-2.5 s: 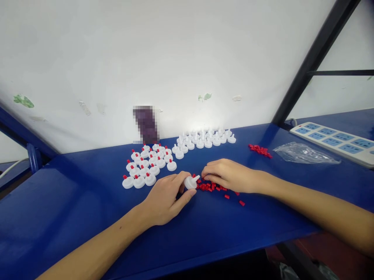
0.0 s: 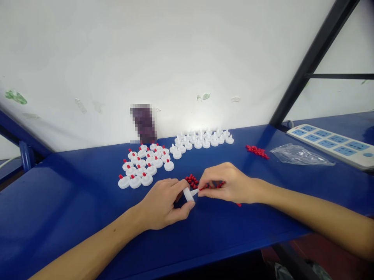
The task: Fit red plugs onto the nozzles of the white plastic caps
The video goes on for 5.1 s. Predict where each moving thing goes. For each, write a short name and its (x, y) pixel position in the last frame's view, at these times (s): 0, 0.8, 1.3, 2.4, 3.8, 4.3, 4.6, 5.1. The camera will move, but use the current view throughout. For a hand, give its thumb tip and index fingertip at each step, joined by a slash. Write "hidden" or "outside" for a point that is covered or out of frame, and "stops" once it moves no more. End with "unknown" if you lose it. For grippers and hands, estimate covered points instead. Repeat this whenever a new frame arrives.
white plastic nozzle cap: (189, 194) (186, 198) (190, 201) (187, 197) (185, 190) (190, 196) (191, 204) (184, 193)
small red plug: (199, 190) (198, 193) hidden (198, 195) hidden hidden (203, 198) (194, 187)
left hand: (192, 202)/(187, 200) (189, 205)/(186, 207) (191, 206)/(191, 203) (189, 202)/(181, 208) (183, 191)/(183, 187) (199, 197)/(186, 193) (189, 192)/(188, 218) (194, 197)/(194, 201)
right hand: (200, 195)/(200, 193) (199, 195)/(197, 194) (200, 195)/(208, 202) (202, 195)/(205, 198) (195, 182)/(209, 196) (198, 191)/(211, 202) (205, 200)/(210, 208) (210, 177)/(200, 173)

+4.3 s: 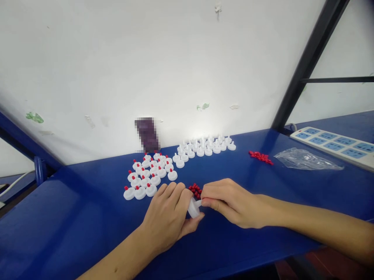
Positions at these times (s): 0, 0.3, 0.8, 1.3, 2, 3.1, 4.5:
white plastic nozzle cap: (194, 207) (196, 215) (188, 204) (178, 189) (173, 185) stops
white plastic nozzle cap: (208, 151) (208, 151) (208, 151) (208, 151) (209, 158) (193, 202) (191, 199)
small red plug: hidden (207, 209) (198, 197) (178, 183) (172, 181) stops
left hand: (203, 209)/(190, 204) (192, 203)/(193, 230) (198, 209)/(198, 212) (184, 190)/(184, 184) (193, 211)/(200, 215) (193, 212)/(193, 209) (192, 205)/(186, 207)
right hand: (202, 203)/(215, 214) (208, 212)/(214, 220) (213, 188)/(203, 184) (214, 162)/(209, 158) (213, 159)/(206, 153) (199, 199)/(194, 193) (199, 180)/(199, 184)

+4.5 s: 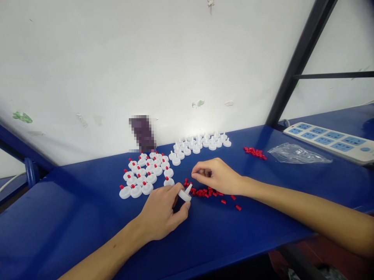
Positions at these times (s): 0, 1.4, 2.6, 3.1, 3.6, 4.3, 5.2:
white plastic nozzle cap: (185, 195) (183, 193) (184, 199) (185, 198) (194, 198) (196, 195) (197, 192)
small red plug: hidden (192, 185) (195, 193) (198, 199) (199, 211) (197, 210) (199, 206)
left hand: (186, 202)/(181, 204) (186, 200)/(187, 197) (190, 204)/(190, 201) (189, 203)/(191, 195) (192, 215)/(201, 189) (201, 219)/(195, 188) (204, 217)/(198, 189)
right hand: (193, 177)/(194, 180) (195, 187)/(190, 186) (197, 195)/(194, 193) (198, 204)/(200, 201) (196, 220)/(194, 191) (196, 220)/(195, 192) (197, 218)/(199, 193)

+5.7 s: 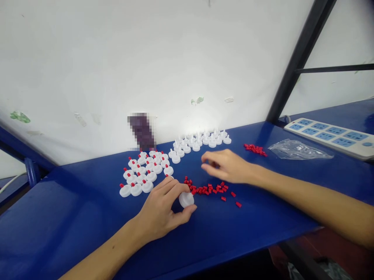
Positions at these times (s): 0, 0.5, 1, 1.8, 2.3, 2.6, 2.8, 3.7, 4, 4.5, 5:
white plastic nozzle cap: (186, 199) (181, 185) (176, 182) (168, 178) stops
white plastic nozzle cap: (212, 143) (209, 149) (202, 159) (202, 160) (182, 188) (176, 188) (176, 185) (179, 198) (183, 199) (184, 198) (192, 202)
small red plug: (191, 188) (185, 178) (176, 176) (165, 174) stops
small red plug: hidden hidden hidden hidden hidden hidden hidden (191, 177) (188, 188) (189, 186) (190, 189)
left hand: (192, 202)/(190, 195) (177, 189)/(195, 182) (188, 201)/(182, 201) (168, 182)/(164, 188) (186, 197)/(187, 180) (186, 190)/(184, 190) (186, 188)/(182, 191) (189, 202)/(185, 204) (194, 206)/(188, 207) (194, 198)/(194, 205) (192, 209)/(196, 209)
right hand: (203, 167)/(203, 166) (211, 151)/(207, 150) (206, 161)/(200, 159) (207, 162)/(200, 161) (206, 190)/(187, 188) (203, 182)/(188, 182) (197, 184)/(191, 184) (196, 182)/(192, 182) (197, 197)/(189, 199) (196, 206)/(180, 184) (201, 201)/(185, 188)

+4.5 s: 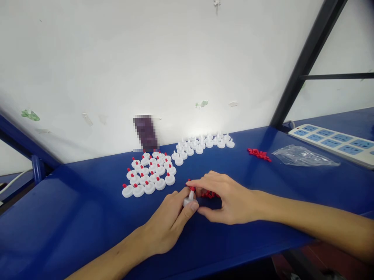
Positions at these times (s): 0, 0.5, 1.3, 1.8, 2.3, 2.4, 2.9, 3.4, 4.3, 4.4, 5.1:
white plastic nozzle cap: (190, 201) (197, 207) (200, 202) (206, 228) (207, 229) (206, 229) (198, 202) (180, 194) hidden hidden hidden
white plastic nozzle cap: (199, 149) (199, 149) (199, 149) (199, 149) (199, 149) (199, 149) (199, 149) (199, 149) (208, 159) (206, 159) (186, 197)
small red plug: (193, 189) (194, 192) (197, 189) (200, 209) (202, 211) (201, 211) (191, 194) (179, 188) hidden hidden hidden
left hand: (198, 201)/(198, 208) (196, 212)/(200, 213) (196, 207)/(197, 207) (194, 232)/(199, 210) (197, 231)/(194, 218) (197, 231)/(193, 219) (195, 205)/(196, 178) (184, 193)/(178, 193) (187, 197)/(193, 190) (191, 205)/(200, 198) (190, 199)/(195, 187)
right hand: (200, 209)/(185, 187) (205, 205)/(190, 191) (204, 203)/(198, 196) (213, 225)/(200, 214) (216, 232)/(207, 219) (216, 233)/(207, 220) (199, 202)/(188, 193) (209, 163)/(202, 147) (209, 158)/(207, 156) (208, 159)/(206, 160) (206, 204)/(194, 194)

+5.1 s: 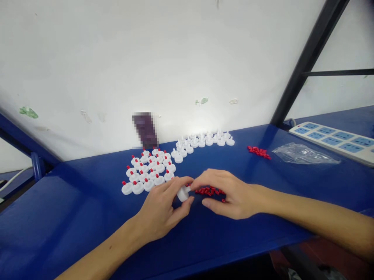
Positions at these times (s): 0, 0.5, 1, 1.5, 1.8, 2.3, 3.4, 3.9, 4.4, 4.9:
white plastic nozzle cap: (183, 193) (190, 202) (190, 205) (187, 198) (187, 198) (186, 200) (192, 202) (194, 209) (199, 216) (199, 220)
small red plug: hidden hidden (198, 171) (199, 184) (198, 187) (197, 187) (194, 188) (192, 193) (196, 200) (195, 204)
left hand: (189, 196)/(194, 184) (192, 204)/(194, 194) (196, 209)/(192, 204) (193, 201)/(192, 195) (193, 202)/(193, 195) (193, 203)/(193, 196) (190, 202)/(193, 206) (189, 209)/(192, 186) (197, 217)/(201, 209) (195, 218)/(198, 213)
right hand: (205, 200)/(193, 191) (195, 179)/(185, 176) (198, 173)/(196, 172) (201, 186)/(198, 185) (201, 193)/(200, 189) (199, 193)/(198, 189) (199, 196)/(190, 188) (201, 219)/(190, 194) (204, 224)/(205, 212) (205, 224)/(208, 215)

